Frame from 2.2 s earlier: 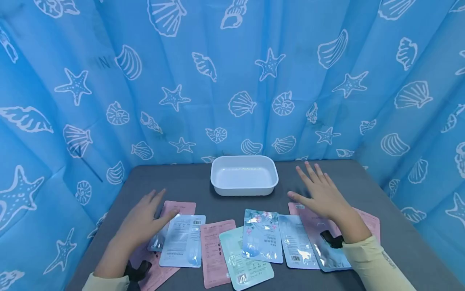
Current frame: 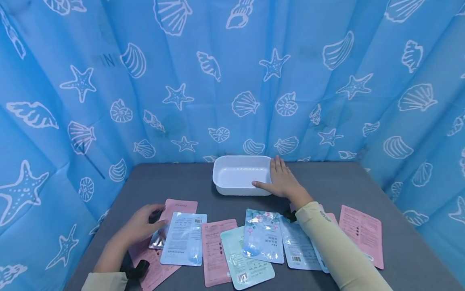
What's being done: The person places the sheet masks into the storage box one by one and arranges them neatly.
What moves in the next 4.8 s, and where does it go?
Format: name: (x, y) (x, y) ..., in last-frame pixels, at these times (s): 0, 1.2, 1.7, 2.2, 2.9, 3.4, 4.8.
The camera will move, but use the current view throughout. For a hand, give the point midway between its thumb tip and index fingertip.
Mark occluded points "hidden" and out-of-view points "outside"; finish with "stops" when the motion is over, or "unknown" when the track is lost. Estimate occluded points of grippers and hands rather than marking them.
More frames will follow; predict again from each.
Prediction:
pink and blue gradient mask packet: (169, 221) (170, 222) (170, 219) (170, 218) (173, 200) (181, 188) (207, 168)
left hand: (171, 215) (173, 216) (172, 215) (171, 212) (170, 192) (180, 182) (205, 164)

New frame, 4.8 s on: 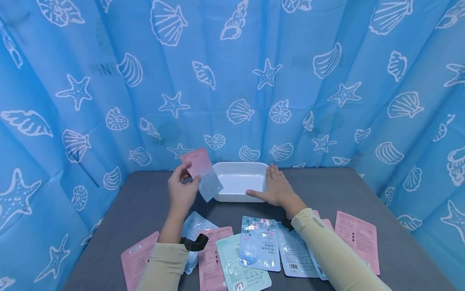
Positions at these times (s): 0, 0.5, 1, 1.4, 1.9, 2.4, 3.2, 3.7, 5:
pink and blue gradient mask packet: (203, 174) (208, 175) (229, 180) (236, 184) stops
left hand: (200, 170) (207, 173) (214, 177) (216, 178) (221, 183) (207, 190) (200, 215) (200, 219) (199, 223)

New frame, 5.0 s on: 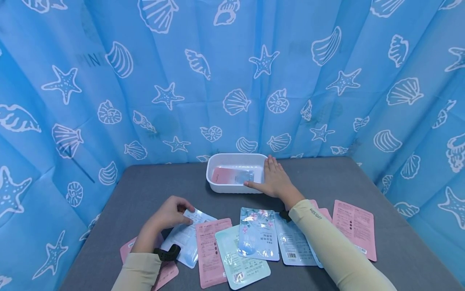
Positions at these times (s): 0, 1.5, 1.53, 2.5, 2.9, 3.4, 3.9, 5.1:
light blue mask packet: (187, 236) (186, 221) (186, 220) (196, 199) (199, 187) (202, 179) (203, 172) (225, 174)
left hand: (197, 217) (193, 199) (194, 198) (204, 180) (203, 170) (203, 161) (201, 154) (201, 164)

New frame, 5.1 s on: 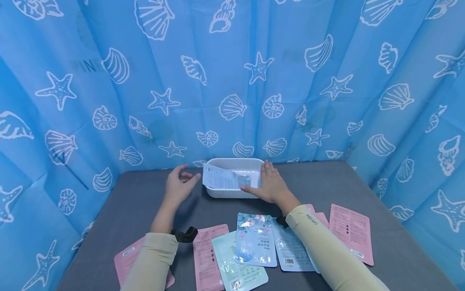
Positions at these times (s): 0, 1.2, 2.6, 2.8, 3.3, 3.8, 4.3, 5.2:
light blue mask packet: (222, 179) (233, 180) stops
left hand: (197, 169) (189, 196) (205, 237) (206, 238) (209, 241) (211, 246) (213, 243) (211, 236)

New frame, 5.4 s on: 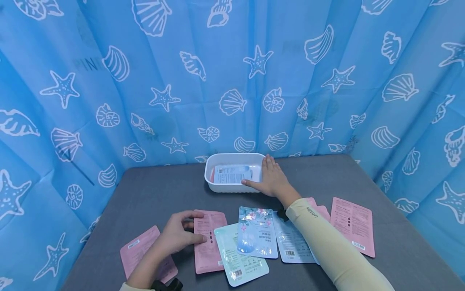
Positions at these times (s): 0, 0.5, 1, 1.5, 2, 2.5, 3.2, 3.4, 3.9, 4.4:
pink mask packet: (210, 241) (205, 231) (199, 221) (200, 209) (206, 198) (213, 188) (217, 172) (215, 170) (208, 170) (201, 168)
left hand: (210, 226) (204, 215) (199, 206) (201, 195) (208, 184) (214, 174) (214, 159) (212, 156) (198, 156) (191, 156)

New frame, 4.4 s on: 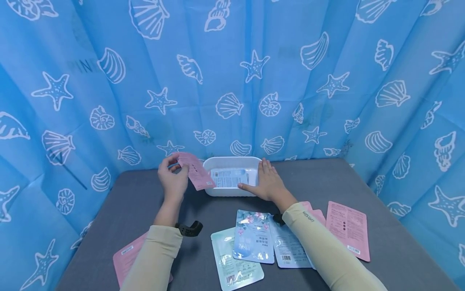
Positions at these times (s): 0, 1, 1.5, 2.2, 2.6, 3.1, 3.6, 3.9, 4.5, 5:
pink mask packet: (197, 171) (222, 175) stops
pink mask packet: (129, 259) (129, 259) (129, 259) (129, 259) (129, 259) (129, 259) (129, 259) (143, 266) stops
left hand: (187, 160) (202, 170) (191, 175) (156, 207) (138, 221) (127, 239) (128, 246) (130, 246) (134, 253) (131, 253)

